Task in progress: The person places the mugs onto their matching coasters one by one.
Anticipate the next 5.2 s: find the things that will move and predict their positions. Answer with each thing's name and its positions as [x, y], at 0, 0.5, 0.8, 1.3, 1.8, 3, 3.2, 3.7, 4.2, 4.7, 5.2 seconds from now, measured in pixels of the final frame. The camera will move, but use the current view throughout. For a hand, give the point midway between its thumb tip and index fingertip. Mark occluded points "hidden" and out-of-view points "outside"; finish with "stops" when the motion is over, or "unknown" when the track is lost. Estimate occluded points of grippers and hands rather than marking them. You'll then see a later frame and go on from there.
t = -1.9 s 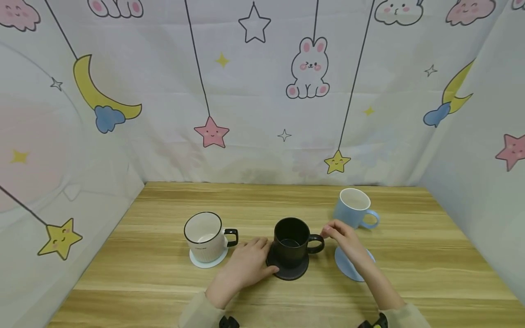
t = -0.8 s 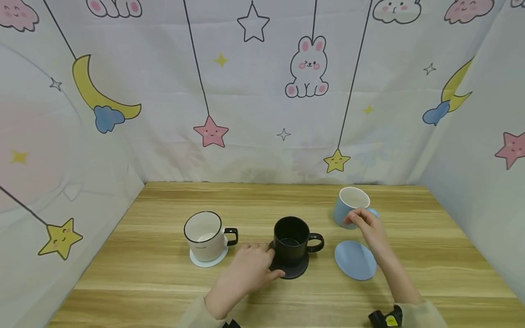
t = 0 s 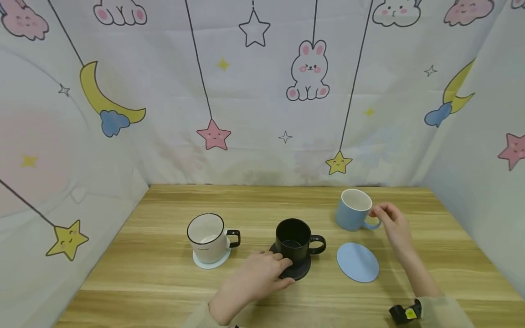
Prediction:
left hand: [287, 272] [300, 276] [308, 276] [322, 271] [335, 264] [344, 259] [343, 260] stops

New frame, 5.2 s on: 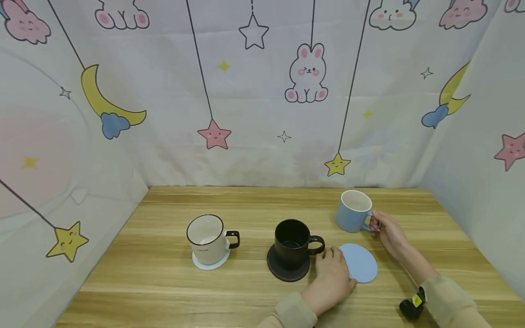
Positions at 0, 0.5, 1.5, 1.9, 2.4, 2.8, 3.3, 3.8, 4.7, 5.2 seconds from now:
light blue mug: [354, 211] [356, 211] [360, 219] [360, 223] [360, 227] [359, 232] [360, 236] [361, 243] [363, 250] [364, 251]
right hand: [368, 216] [369, 216] [375, 224] [376, 228] [377, 232] [378, 237] [380, 241] [380, 247] [384, 255] [384, 255]

